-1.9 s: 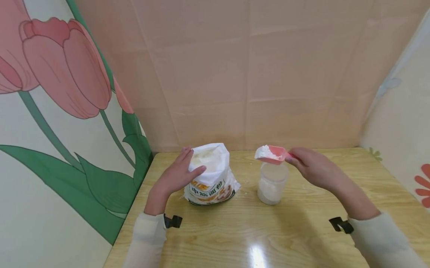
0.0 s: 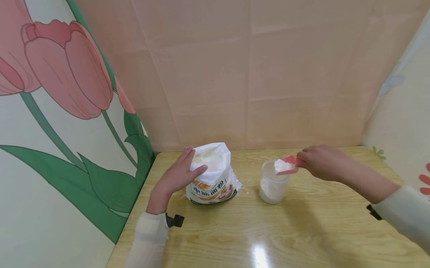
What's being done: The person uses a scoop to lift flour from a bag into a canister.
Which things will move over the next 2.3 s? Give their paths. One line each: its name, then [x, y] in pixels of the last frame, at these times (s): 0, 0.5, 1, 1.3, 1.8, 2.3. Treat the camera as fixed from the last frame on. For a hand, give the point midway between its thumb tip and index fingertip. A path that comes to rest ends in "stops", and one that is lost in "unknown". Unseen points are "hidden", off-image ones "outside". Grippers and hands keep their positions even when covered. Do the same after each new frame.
pink plastic scoop: [288, 165] [287, 165] [286, 163] [286, 160] [280, 154] [264, 146]
right hand: [308, 167] [307, 165] [305, 164] [306, 159] [300, 153] [284, 146]

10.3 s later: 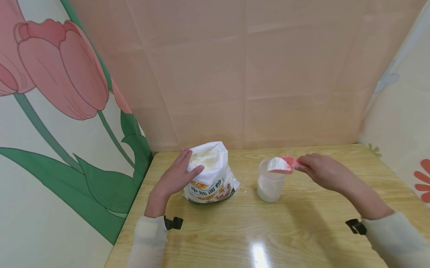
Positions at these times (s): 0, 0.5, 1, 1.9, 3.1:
right hand: [304, 170] [305, 169] [302, 166] [297, 164] unknown

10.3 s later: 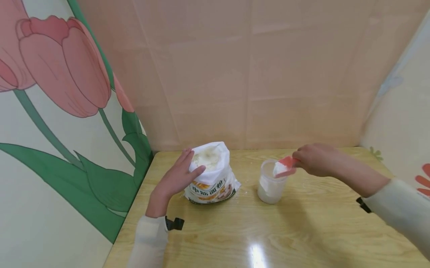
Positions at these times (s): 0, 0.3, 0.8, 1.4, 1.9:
pink plastic scoop: [286, 166] [285, 165] [284, 165] [279, 155] hidden
right hand: [306, 166] [304, 166] [302, 165] [298, 155] unknown

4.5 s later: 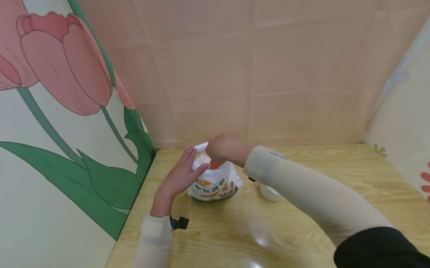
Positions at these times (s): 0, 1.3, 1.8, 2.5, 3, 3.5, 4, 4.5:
pink plastic scoop: [214, 165] [208, 159] [212, 155] [218, 152] [225, 149] [239, 146] [259, 150] [274, 152]
right hand: [224, 159] [223, 160] [230, 157] [235, 154] [244, 154] [257, 151] [278, 155] [293, 159]

